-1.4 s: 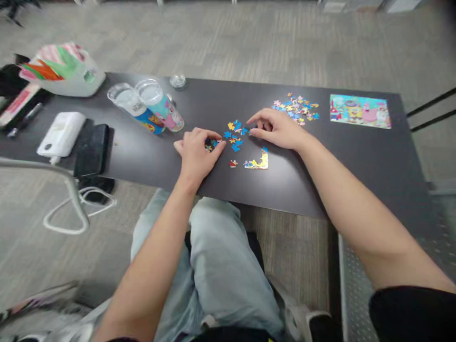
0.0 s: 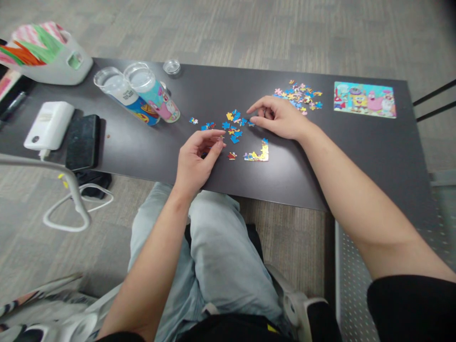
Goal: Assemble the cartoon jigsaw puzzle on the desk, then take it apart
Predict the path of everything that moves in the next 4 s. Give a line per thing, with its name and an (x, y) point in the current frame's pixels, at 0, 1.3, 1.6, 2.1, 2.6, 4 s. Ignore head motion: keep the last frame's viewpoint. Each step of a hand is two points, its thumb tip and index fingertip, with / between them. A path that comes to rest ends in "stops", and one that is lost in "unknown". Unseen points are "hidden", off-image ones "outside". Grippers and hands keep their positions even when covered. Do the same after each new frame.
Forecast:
left hand: (228, 143)/(223, 135) (247, 153)/(243, 150) (245, 162)/(245, 155) (238, 164)/(239, 152) (237, 166)/(234, 156) (244, 165)/(241, 156)

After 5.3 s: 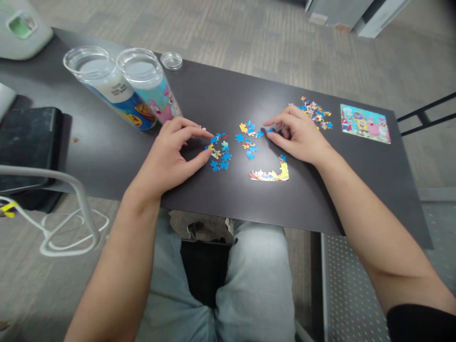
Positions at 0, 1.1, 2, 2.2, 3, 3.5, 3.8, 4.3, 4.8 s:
left hand: (218, 153)/(213, 143) (201, 141)/(210, 136) (208, 142)/(210, 138) (208, 142)/(210, 138) (204, 139)/(215, 140) (217, 147)/(225, 139) (223, 146)/(228, 140) (226, 141)/(230, 138) (235, 151)/(238, 148)
right hand: (267, 137)/(263, 130) (265, 139)/(266, 133) (271, 134)/(272, 131) (267, 138)/(268, 134) (254, 153)/(263, 140) (248, 157)/(261, 145) (245, 144)/(254, 140) (244, 145)/(252, 139) (241, 143)/(250, 135)

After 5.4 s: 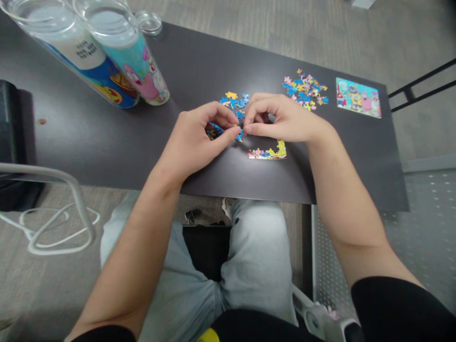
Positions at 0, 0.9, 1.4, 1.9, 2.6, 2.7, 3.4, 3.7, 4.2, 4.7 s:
blue and red edge puzzle piece: (240, 135) (245, 152) stops
left hand: (245, 132)/(233, 129) (245, 157)/(243, 150) (250, 156)/(246, 151) (255, 156)/(249, 154) (201, 116)/(201, 117) (202, 121)/(201, 114) (210, 129)/(208, 123) (198, 117)/(203, 117) (206, 125)/(203, 120) (207, 128)/(198, 117)
right hand: (239, 137)/(247, 133) (248, 158)/(252, 143) (250, 157)/(252, 141) (248, 135)/(260, 123) (252, 114)/(261, 109) (247, 119)/(252, 112) (240, 120)/(234, 113) (236, 125)/(228, 120) (245, 113)/(236, 104) (248, 109)/(240, 98)

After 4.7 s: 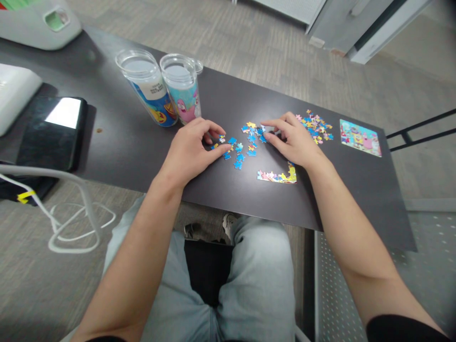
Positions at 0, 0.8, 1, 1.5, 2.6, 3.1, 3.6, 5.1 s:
yellow and blue edge puzzle piece: (252, 151) (252, 151) (252, 151) (252, 151) (259, 151) (249, 157) (241, 164) (236, 170)
yellow and blue corner puzzle piece: hidden hidden hidden hidden hidden (212, 147) (211, 147) (230, 170)
left hand: (229, 148)/(223, 139) (226, 143)/(225, 140) (233, 143)/(227, 141) (230, 150)/(229, 141) (224, 140)/(230, 139) (212, 142)/(212, 139) (213, 153)/(208, 147) (230, 176)/(227, 171)
right hand: (264, 136)/(258, 126) (266, 140)/(260, 129) (265, 141)/(261, 130) (264, 141)/(259, 131) (258, 157)/(255, 150) (255, 151)/(256, 146) (243, 169)/(241, 166) (233, 177)/(236, 170)

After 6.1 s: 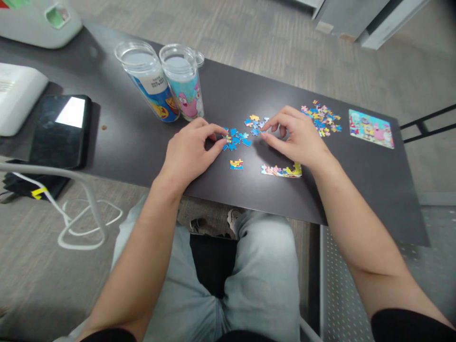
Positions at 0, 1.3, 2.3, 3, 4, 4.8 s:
blue and pink edge puzzle piece: (256, 132) (263, 135) (255, 151) (256, 158) (257, 168) (258, 168)
left hand: (225, 143)/(226, 139) (231, 153)/(230, 137) (238, 170)/(237, 149) (238, 165)/(236, 149) (246, 169)/(247, 160) (244, 170)/(243, 158)
right hand: (262, 136)/(262, 135) (265, 138)/(264, 136) (254, 159)/(257, 155) (253, 167)/(257, 159) (258, 166)/(260, 165) (261, 171)/(266, 163)

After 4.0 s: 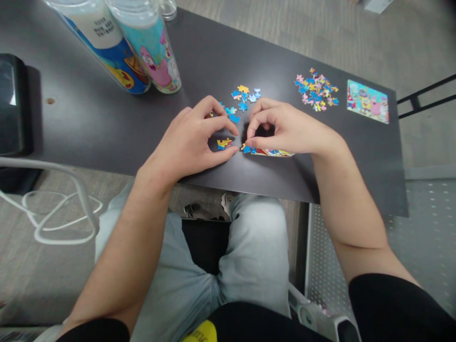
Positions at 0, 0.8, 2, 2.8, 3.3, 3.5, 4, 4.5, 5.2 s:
yellow and blue edge puzzle piece: (227, 143) (227, 143) (240, 147) stops
yellow and blue corner puzzle piece: (221, 144) (221, 144) (234, 146) (232, 148) (231, 149) (231, 149) (231, 149) (231, 149) hidden
mostly yellow puzzle piece: (243, 89) (243, 89) (243, 89) (243, 89) (243, 89) (243, 89) (242, 93) (238, 97) (229, 139)
left hand: (234, 149)/(235, 140) (232, 150)/(230, 138) (242, 152)/(237, 147) (240, 142)/(235, 144) (229, 140)/(230, 140) (208, 125)/(208, 123) (207, 123)/(207, 121) (212, 126)/(210, 122) (231, 149)/(226, 127)
right hand: (247, 146)/(249, 145) (251, 152)/(256, 142) (249, 155)/(255, 139) (255, 112)/(271, 107) (264, 104)/(273, 99) (262, 105)/(269, 98) (242, 97)/(245, 95) (234, 103)/(244, 95) (224, 145)/(234, 136)

